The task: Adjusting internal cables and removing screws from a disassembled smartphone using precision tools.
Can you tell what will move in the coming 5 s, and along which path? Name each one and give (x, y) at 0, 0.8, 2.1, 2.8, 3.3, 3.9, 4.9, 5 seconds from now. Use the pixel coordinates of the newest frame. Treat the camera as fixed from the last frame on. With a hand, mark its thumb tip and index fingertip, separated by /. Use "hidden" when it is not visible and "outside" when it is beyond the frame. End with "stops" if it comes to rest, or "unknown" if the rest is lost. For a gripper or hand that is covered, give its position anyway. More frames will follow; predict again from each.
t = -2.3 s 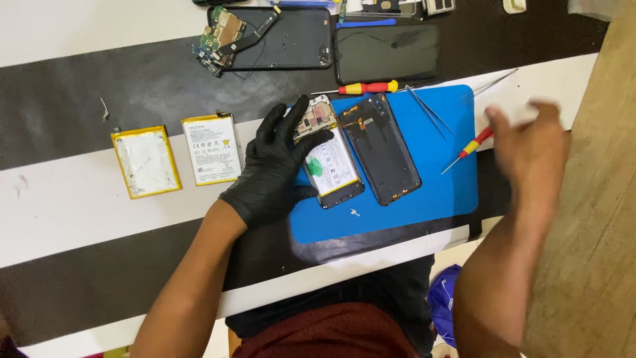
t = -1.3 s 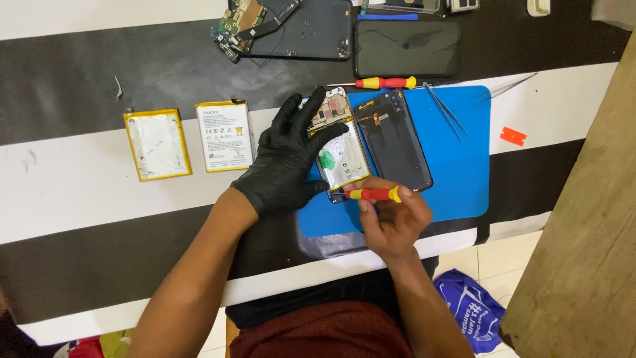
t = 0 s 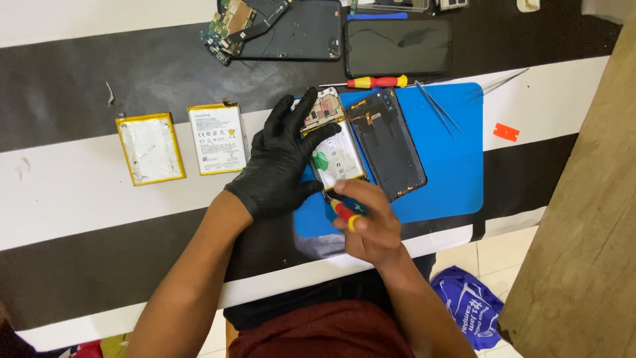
red and yellow precision screwdriver: (341, 210) (349, 200) (345, 197) (345, 197) (340, 195) (346, 196) (328, 212) (330, 213)
left hand: (320, 188)/(336, 129) (327, 175)/(331, 119) stops
right hand: (342, 210)/(355, 223) (341, 210)/(367, 205) (329, 204)/(349, 200) (336, 203)/(348, 203) (325, 206)/(344, 203) (338, 199)/(352, 197) (325, 211)/(323, 222) (329, 209)/(328, 221)

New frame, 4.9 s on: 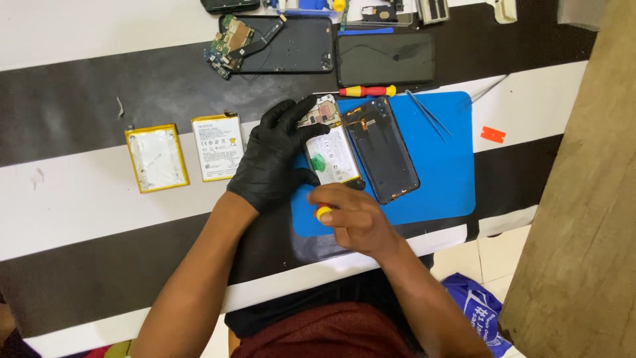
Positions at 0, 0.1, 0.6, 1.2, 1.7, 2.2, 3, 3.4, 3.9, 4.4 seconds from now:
red and yellow precision screwdriver: (323, 211) (324, 211) (336, 203) (478, 167) (469, 163) (459, 179) (453, 161) (420, 165) stops
straight metal tweezers: (427, 113) (427, 113) (427, 113) (427, 113) (427, 113) (427, 113) (427, 113) (427, 113) (472, 154) (456, 198)
left hand: (320, 175)/(325, 125) (319, 179)/(324, 128) (316, 178)/(323, 129) (312, 180)/(323, 129) (346, 188)/(322, 112) (356, 189)/(323, 110) (349, 190)/(326, 112) (364, 163)/(319, 98) unknown
right hand: (320, 210)/(317, 219) (323, 207)/(321, 217) (329, 201)/(338, 205) (466, 162)/(518, 163) (456, 159)/(508, 155) (439, 177)/(501, 177) (442, 165)/(476, 128) (435, 139)/(445, 118) (446, 160)/(456, 150) (429, 190)/(438, 187)

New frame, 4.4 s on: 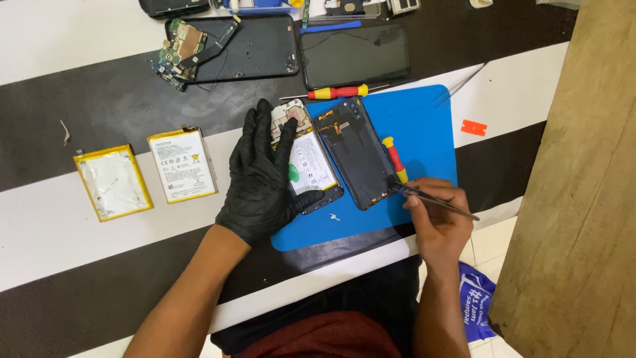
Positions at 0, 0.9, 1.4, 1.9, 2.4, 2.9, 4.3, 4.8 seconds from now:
straight metal tweezers: (437, 202) (418, 224) (418, 222) (419, 220) (417, 217) (384, 209) (385, 208) (389, 209)
right hand: (410, 193)/(419, 190) (402, 203)/(411, 215) (403, 200)/(408, 211) (402, 202)/(407, 210) (394, 200)/(401, 208) (364, 199)/(369, 203) (361, 198)/(366, 201) (370, 199)/(377, 201)

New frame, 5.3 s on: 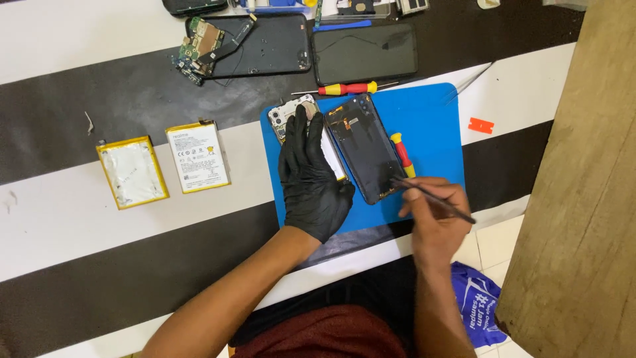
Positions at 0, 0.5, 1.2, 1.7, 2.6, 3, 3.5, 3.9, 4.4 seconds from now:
red and yellow precision screwdriver: (405, 161) (405, 161) (408, 157) (411, 190) (385, 194) (390, 192) (385, 194) (363, 204) (383, 196)
straight metal tweezers: (435, 200) (494, 129) (431, 128) stops
left hand: (346, 179)/(317, 117) (342, 186)/(319, 115) (350, 180)/(313, 115) (350, 194)/(316, 122) (350, 192)/(315, 122) (351, 191)/(316, 123) (353, 192)/(316, 123) (354, 190)/(317, 124) (312, 153)/(284, 95)
right hand: (410, 185)/(420, 190) (463, 135)/(475, 139) (408, 160)/(415, 135) (413, 196)/(445, 168) (389, 196)/(417, 183) (397, 194)/(427, 178) (388, 197)/(415, 185) (359, 210)/(357, 208) (382, 198)/(407, 191)

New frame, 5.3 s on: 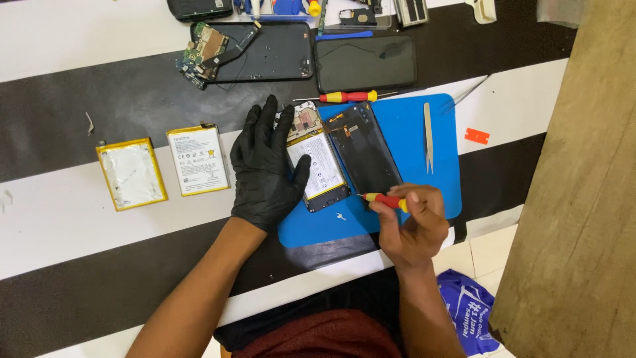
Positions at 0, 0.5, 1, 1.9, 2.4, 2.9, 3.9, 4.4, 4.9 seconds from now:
red and yellow precision screwdriver: (383, 200) (372, 205) (373, 204) (372, 211) (373, 209) (375, 207) (370, 202) stops
right hand: (377, 204)/(408, 195) (374, 213)/(380, 210) (370, 209)/(384, 201) (361, 216)/(378, 213) (370, 210)/(389, 212) (366, 210)/(385, 204) (366, 204)/(371, 200) (370, 200)/(371, 192) (372, 202)/(369, 197)

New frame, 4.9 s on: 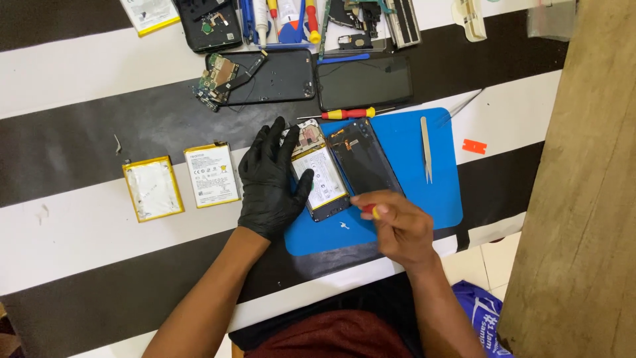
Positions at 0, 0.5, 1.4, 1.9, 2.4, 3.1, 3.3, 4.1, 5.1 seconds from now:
red and yellow precision screwdriver: (369, 209) (376, 201) (360, 214) (366, 209) (443, 189) (462, 166) (444, 136) (398, 160) (398, 160)
straight metal tweezers: (426, 149) (426, 149) (426, 149) (426, 149) (426, 149) (426, 149) (426, 149) (440, 170) (414, 221)
right hand: (370, 211)/(366, 206) (375, 203)/(380, 195) (360, 212)/(358, 212) (362, 211)/(375, 207) (433, 192)/(487, 174) (450, 167)/(513, 151) (436, 143)/(481, 106) (428, 179)/(439, 156) (401, 205)/(409, 218)

